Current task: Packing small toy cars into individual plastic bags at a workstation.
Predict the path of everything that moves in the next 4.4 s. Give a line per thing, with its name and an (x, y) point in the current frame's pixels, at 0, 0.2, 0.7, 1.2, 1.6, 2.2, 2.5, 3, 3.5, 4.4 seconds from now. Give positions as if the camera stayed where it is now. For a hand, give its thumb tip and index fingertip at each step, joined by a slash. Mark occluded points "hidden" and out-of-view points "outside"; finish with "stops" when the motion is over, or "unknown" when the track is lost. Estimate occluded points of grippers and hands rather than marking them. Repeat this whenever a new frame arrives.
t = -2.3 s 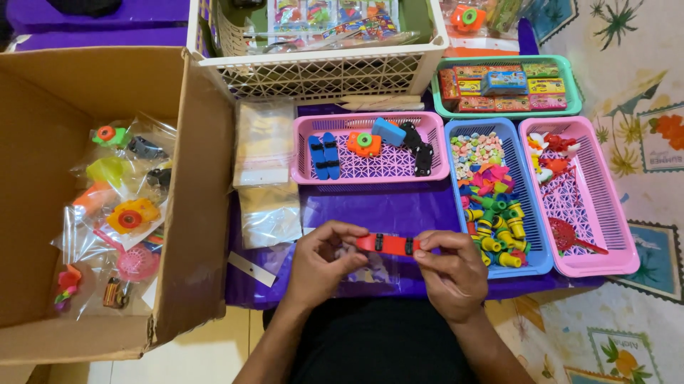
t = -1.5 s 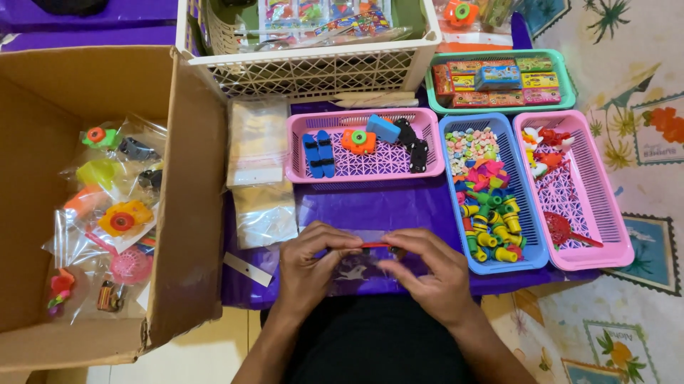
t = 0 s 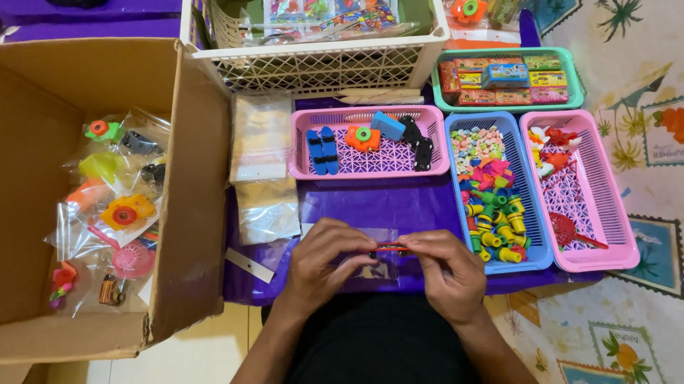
red toy skateboard: (389, 249) (384, 250) (379, 252) (387, 262) (390, 260) (386, 250) (386, 250) (380, 237) (387, 250) (386, 256)
left hand: (378, 262)/(373, 245) (379, 263)/(372, 246) (376, 261)/(369, 246) (379, 264)/(377, 253) (381, 261)/(381, 253) (370, 253)/(382, 240) (356, 244)/(372, 237) (363, 239)/(361, 209) (372, 249)/(375, 233) (367, 254)/(355, 238)
right hand: (413, 247)/(409, 244) (408, 250)/(403, 249) (403, 252)/(399, 251) (389, 268)/(393, 255) (394, 265)/(395, 253) (395, 259)/(397, 244) (391, 271)/(394, 243) (401, 251)/(396, 228) (400, 252)/(406, 241) (403, 258)/(421, 246)

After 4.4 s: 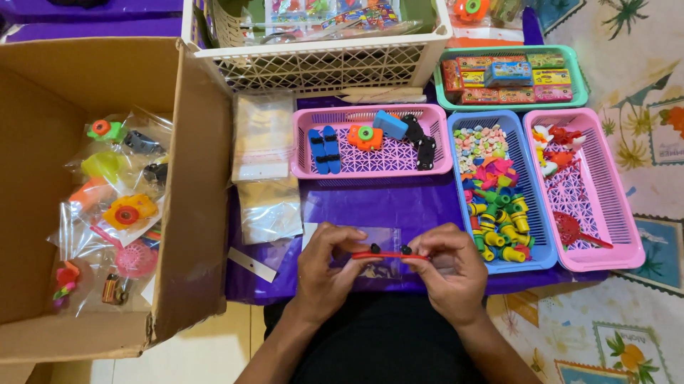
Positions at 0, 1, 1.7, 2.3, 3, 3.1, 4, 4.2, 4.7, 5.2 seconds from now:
red toy skateboard: (390, 255) (386, 255) (384, 255) (381, 256) (382, 258) (381, 256) (428, 235) (427, 241) (413, 251) (398, 247)
clear plastic bag with white header: (359, 259) (359, 259) (359, 259) (359, 259) (359, 259) (359, 259) (359, 259) (359, 261) (363, 254) (370, 243)
left hand: (371, 254)/(359, 237) (374, 257)/(359, 255) (366, 253)/(352, 257) (370, 256)/(352, 250) (370, 256)/(361, 251) (371, 257)/(360, 252) (381, 273)/(374, 232) (379, 260)/(374, 248) (382, 254)/(378, 242) (388, 245)/(388, 238)
right hand: (407, 257)/(425, 245) (402, 257)/(416, 258) (401, 257)/(415, 262) (394, 258)/(406, 256) (395, 259)/(407, 259) (396, 257)/(408, 257) (432, 244)/(432, 225) (430, 248)/(428, 228) (420, 257)/(422, 239) (410, 251)/(419, 213)

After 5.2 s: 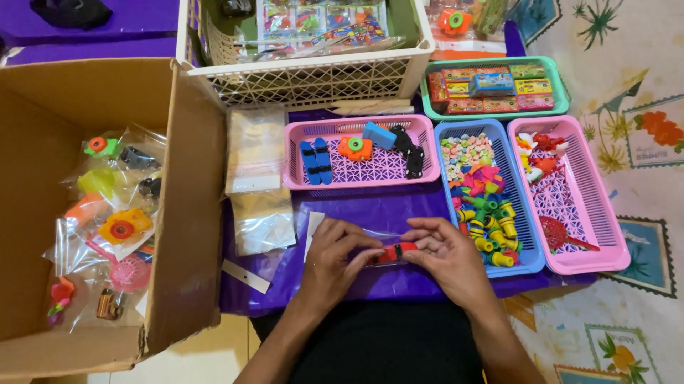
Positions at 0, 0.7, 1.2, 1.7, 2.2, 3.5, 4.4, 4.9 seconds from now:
red toy skateboard: (391, 253) (387, 238) (371, 239) (363, 240) (376, 245) (372, 248) (373, 246) (378, 243)
clear plastic bag with white header: (361, 249) (365, 225) (350, 232) (341, 237) (356, 242) (361, 243) stops
left hand: (381, 250)/(380, 244) (348, 248)/(332, 196) (358, 238)/(358, 200) (373, 252)/(372, 207) (330, 230)/(358, 212) (362, 252)/(364, 228) (363, 251)/(366, 229) (373, 263)/(371, 223)
right hand: (403, 256)/(411, 219) (414, 244)/(414, 238) (401, 247)/(403, 243) (397, 246)/(400, 251) (411, 242)/(411, 247) (403, 245)/(409, 239) (399, 249)/(403, 246) (401, 246)/(403, 238)

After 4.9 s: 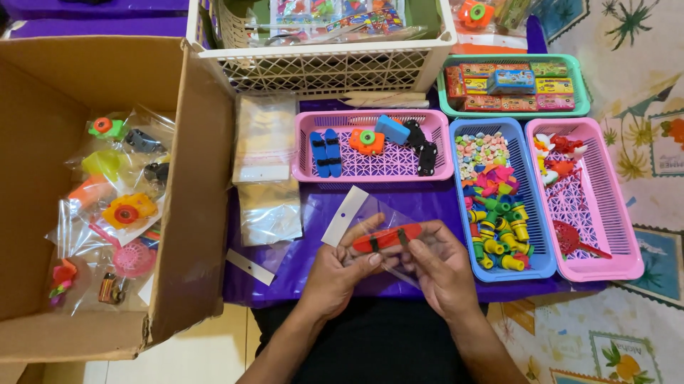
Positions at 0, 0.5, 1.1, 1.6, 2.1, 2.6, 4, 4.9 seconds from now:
red toy skateboard: (388, 239) (378, 246) (378, 241) (371, 248) (379, 242) (385, 252) (388, 246) (378, 255)
clear plastic bag with white header: (377, 237) (372, 241) (371, 236) (370, 242) (376, 243) (382, 253) (386, 240) (376, 247)
left hand: (383, 260)/(381, 218) (387, 261)/(382, 216) (366, 244)/(387, 231) (382, 256)/(399, 225) (349, 243)/(360, 262) (365, 269)/(363, 243) (372, 255)/(368, 232) (359, 230)/(366, 230)
right hand: (412, 243)/(414, 235) (404, 247)/(411, 247) (407, 248)/(408, 260) (394, 253)/(402, 264) (402, 247)/(407, 251) (409, 240)/(408, 245) (407, 234)/(409, 242) (397, 234)/(399, 244)

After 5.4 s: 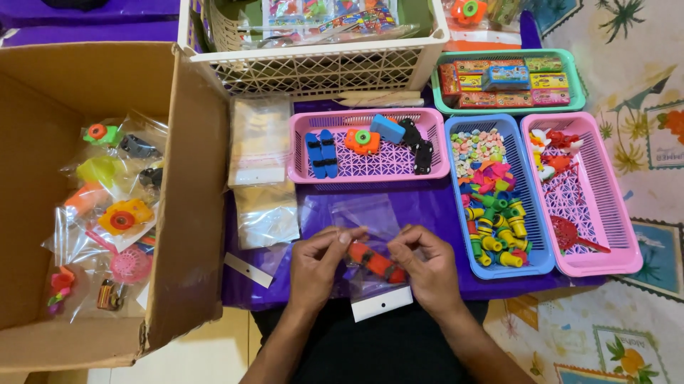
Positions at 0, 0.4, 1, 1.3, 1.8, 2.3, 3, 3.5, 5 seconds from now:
red toy skateboard: (377, 263) (375, 264) (385, 278) (391, 283) (387, 282) stops
clear plastic bag with white header: (372, 259) (375, 254) (384, 273) (389, 279) stops
left hand: (350, 235)/(363, 237) (362, 241)/(357, 215) (373, 247)/(362, 213) (373, 257)/(355, 212) (369, 256)/(350, 214) (366, 260)/(371, 261) (358, 268)/(369, 245) (353, 261)/(367, 250) (351, 268)/(370, 248)
right hand: (392, 241)/(393, 248) (387, 248)/(388, 254) (398, 236)/(397, 241) (396, 247)/(406, 223) (397, 250)/(406, 225) (395, 249)/(406, 229) (372, 243)/(369, 234) (358, 236)/(363, 241) (439, 213)/(443, 213)

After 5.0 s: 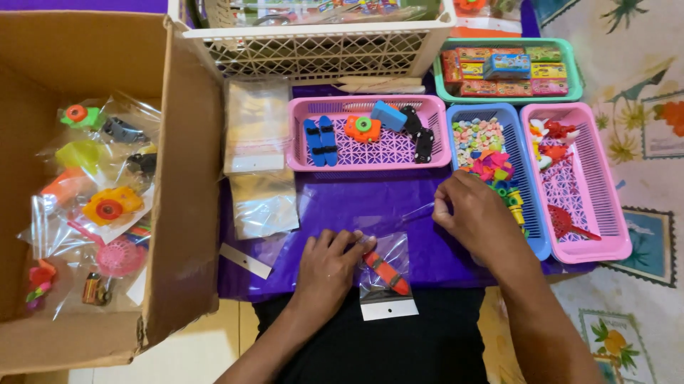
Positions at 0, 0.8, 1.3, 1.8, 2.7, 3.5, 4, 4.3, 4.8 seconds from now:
thin clear adhesive backing strip: (416, 212) (401, 89) (400, 85) (402, 87) (404, 90) hidden hidden hidden hidden
right hand: (440, 201)/(445, 202) (406, 71)/(407, 80) (412, 72)/(407, 75) (418, 104)/(414, 96) (425, 87)/(418, 88) (422, 87)/(396, 74) (400, 90)/(394, 77) (422, 76)/(393, 74) (429, 87)/(401, 80)

